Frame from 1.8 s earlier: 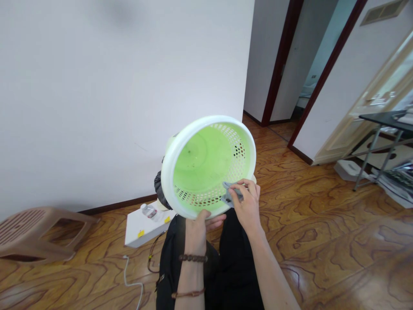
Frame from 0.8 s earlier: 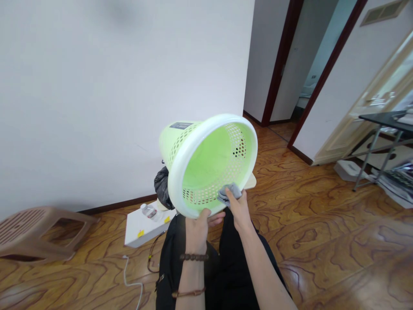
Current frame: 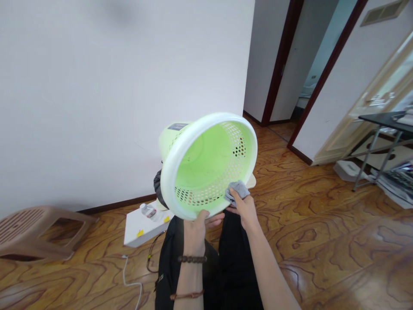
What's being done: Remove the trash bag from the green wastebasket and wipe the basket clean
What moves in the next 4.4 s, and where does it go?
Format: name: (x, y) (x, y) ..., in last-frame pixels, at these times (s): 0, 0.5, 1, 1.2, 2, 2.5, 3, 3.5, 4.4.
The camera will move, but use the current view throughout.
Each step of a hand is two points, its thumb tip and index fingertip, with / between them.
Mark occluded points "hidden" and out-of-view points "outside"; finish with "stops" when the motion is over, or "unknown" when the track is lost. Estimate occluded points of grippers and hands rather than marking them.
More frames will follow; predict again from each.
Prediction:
green plastic wastebasket: (207, 164) (207, 164) (212, 161) (217, 165) (213, 142) stops
gray cleaning cloth: (237, 191) (239, 189) (237, 183) (239, 185) (229, 156) (222, 161) (219, 163) (220, 163) (230, 150)
right hand: (230, 189)/(230, 188) (235, 187)/(236, 187) (232, 182)/(232, 180) (233, 183)/(235, 182) (228, 155)/(231, 155) (219, 158)/(224, 160) (218, 159)/(221, 161) (218, 159)/(221, 161) (228, 150)/(231, 149)

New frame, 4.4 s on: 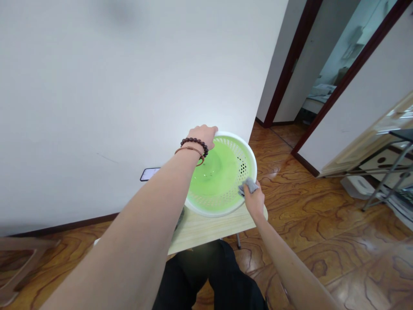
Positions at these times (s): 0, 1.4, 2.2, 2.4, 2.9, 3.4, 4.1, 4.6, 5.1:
gray cleaning cloth: (248, 186) (225, 208) (244, 195) (228, 208) (240, 199) (246, 192) (250, 181) (246, 189) (247, 192)
left hand: (212, 142)/(215, 135) (212, 142)/(215, 136) (211, 143)/(213, 135) (210, 143)/(213, 136) (211, 142)/(213, 134) (211, 142)/(212, 135) (212, 147)/(204, 142) (216, 150)/(217, 146) (219, 149)/(216, 144)
right hand: (245, 186)/(249, 182) (223, 205)/(223, 204) (240, 193)/(243, 192) (226, 204)/(227, 203) (236, 197)/(236, 197) (243, 191)/(243, 192) (249, 182)/(254, 183) (242, 190)/(246, 189) (243, 191)/(245, 190)

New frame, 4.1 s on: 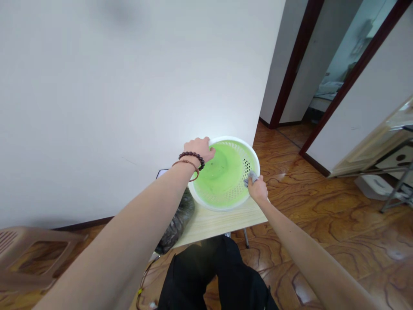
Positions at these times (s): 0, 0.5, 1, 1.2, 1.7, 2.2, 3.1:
gray cleaning cloth: (250, 178) (248, 186) (248, 188) (245, 187) (243, 193) (242, 193) (250, 185)
left hand: (215, 149)/(208, 144) (219, 150)/(220, 148) (221, 150)/(219, 146) stops
right hand: (250, 179)/(255, 180) (244, 186)/(248, 186) (244, 187)/(246, 186) (243, 186)/(245, 186) (240, 192)/(247, 188) (236, 193)/(242, 191) (246, 187)/(255, 181)

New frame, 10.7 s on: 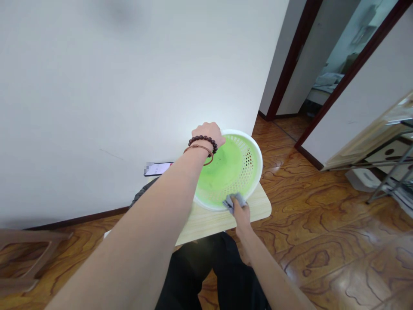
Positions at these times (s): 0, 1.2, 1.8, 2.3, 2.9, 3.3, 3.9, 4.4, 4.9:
gray cleaning cloth: hidden (250, 193) (247, 187) (256, 181) (251, 185) (249, 189) (252, 187) (246, 192) (252, 187)
left hand: (222, 139)/(218, 135) (221, 140)/(214, 136) (212, 135)/(217, 127) (214, 137)/(216, 129) (214, 136)/(213, 130) (213, 136)/(212, 130) (213, 136)/(212, 130) (218, 137)/(213, 131) (221, 142)/(223, 131)

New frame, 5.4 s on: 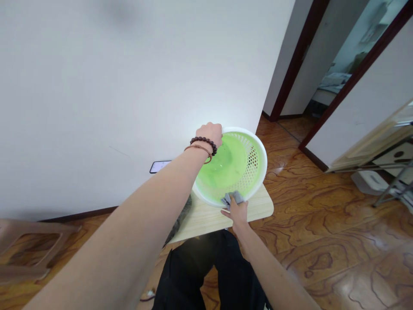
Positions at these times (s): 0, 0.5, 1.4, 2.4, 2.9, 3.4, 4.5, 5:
gray cleaning cloth: (233, 199) (241, 195) (247, 189) (251, 188) (256, 177) (231, 198) (253, 172) (239, 192)
left hand: (222, 136)/(217, 133) (219, 139)/(225, 125) (219, 139)/(221, 133) (221, 141)/(221, 134) (219, 140)/(220, 134) (221, 140)/(220, 133) (219, 139)/(222, 130) (220, 141)/(221, 137)
right hand: (232, 194)/(238, 196) (239, 193)/(242, 194) (244, 188)/(249, 187) (248, 186)/(252, 185) (254, 175)/(265, 170) (230, 196)/(229, 198) (253, 172)/(257, 169) (237, 191)/(244, 190)

